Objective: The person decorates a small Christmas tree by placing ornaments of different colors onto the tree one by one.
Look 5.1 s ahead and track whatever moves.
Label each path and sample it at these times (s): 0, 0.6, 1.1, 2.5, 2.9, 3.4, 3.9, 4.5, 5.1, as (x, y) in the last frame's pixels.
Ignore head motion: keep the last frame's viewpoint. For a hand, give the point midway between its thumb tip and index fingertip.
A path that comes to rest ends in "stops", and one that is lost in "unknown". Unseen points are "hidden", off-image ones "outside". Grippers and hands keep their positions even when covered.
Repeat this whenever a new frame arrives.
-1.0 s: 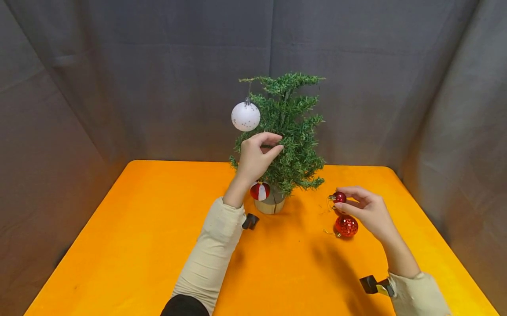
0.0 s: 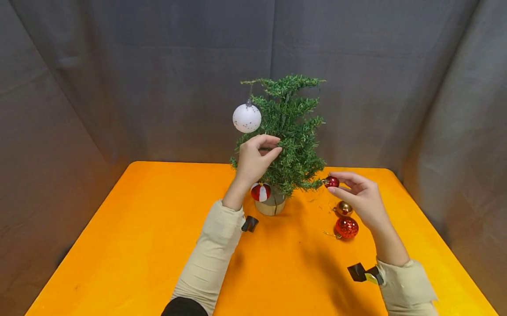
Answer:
small shiny red ball ornament: (332, 183) (321, 168) (316, 160) (304, 148) (307, 154) (299, 162) (291, 167) (276, 174) (279, 172)
left hand: (280, 145) (281, 145) (281, 143) (291, 154) (287, 150) (288, 146) (288, 144) (288, 143) (284, 142)
right hand: (325, 181) (316, 167) (311, 159) (300, 148) (301, 154) (294, 161) (289, 165) (285, 147) (291, 144)

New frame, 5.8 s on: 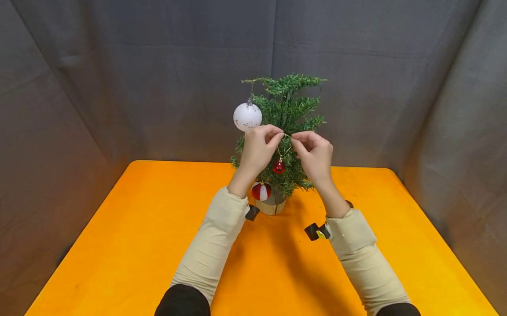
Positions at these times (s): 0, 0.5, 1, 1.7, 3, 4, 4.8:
left hand: (283, 135) (281, 141) (279, 143) (279, 142) (301, 173) (301, 171) (307, 172)
right hand: (291, 139) (290, 144) (290, 148) (303, 148) (323, 167) (332, 184) (339, 194)

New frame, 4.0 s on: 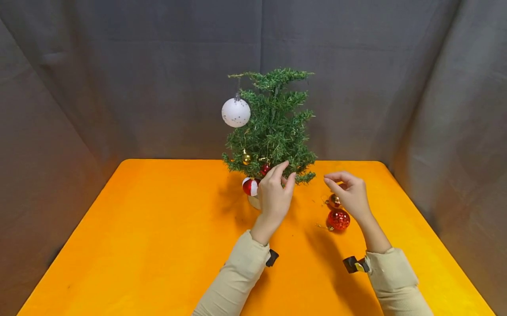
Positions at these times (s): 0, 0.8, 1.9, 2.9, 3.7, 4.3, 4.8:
large glittery red ball ornament: (338, 220) (338, 220) (338, 220) (337, 219) (338, 218) (338, 215) (336, 207)
right hand: (322, 178) (330, 188) (338, 206) (338, 212) (336, 214) (336, 211) (334, 204)

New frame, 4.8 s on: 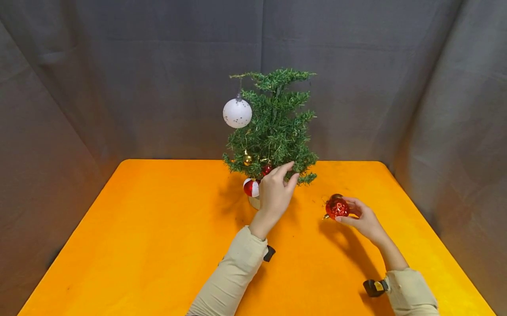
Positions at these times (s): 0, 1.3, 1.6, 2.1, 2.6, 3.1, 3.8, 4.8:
large glittery red ball ornament: (337, 208) (336, 182) (337, 177) (335, 172) (331, 169) (329, 165) (325, 166) (322, 176)
left hand: (296, 167) (295, 167) (295, 167) (293, 167) (293, 167) (295, 174) (305, 177) (302, 174)
right hand: (335, 205) (335, 180) (336, 176) (333, 171) (330, 168) (327, 164) (325, 165) (323, 175)

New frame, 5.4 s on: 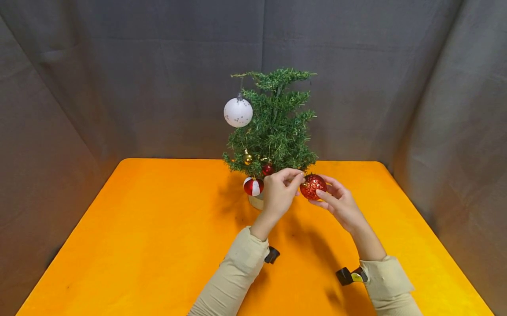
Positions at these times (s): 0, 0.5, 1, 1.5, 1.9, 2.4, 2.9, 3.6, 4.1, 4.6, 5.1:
large glittery red ball ornament: (313, 187) (299, 196) (301, 196) (298, 194) (295, 195) (299, 191) (298, 188) (297, 183) (297, 184) (296, 185) (295, 191)
left hand: (302, 173) (303, 172) (304, 172) (301, 171) (300, 170) (298, 171) (296, 168) (291, 163) stops
right hand: (313, 182) (315, 184) (305, 179) (302, 175) (299, 176) (301, 173) (301, 169) (295, 163) stops

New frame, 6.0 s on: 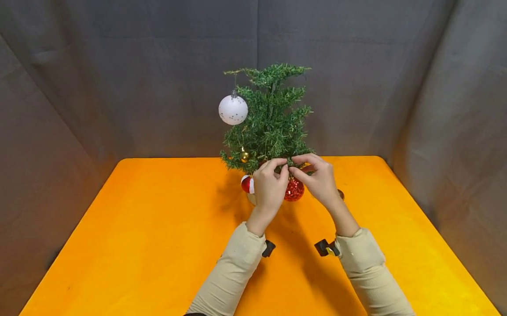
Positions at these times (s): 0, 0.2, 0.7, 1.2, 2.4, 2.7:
left hand: (286, 162) (287, 161) (291, 160) (296, 155) (288, 130) (287, 121)
right hand: (291, 164) (292, 164) (296, 165) (303, 170) (323, 187) (324, 188)

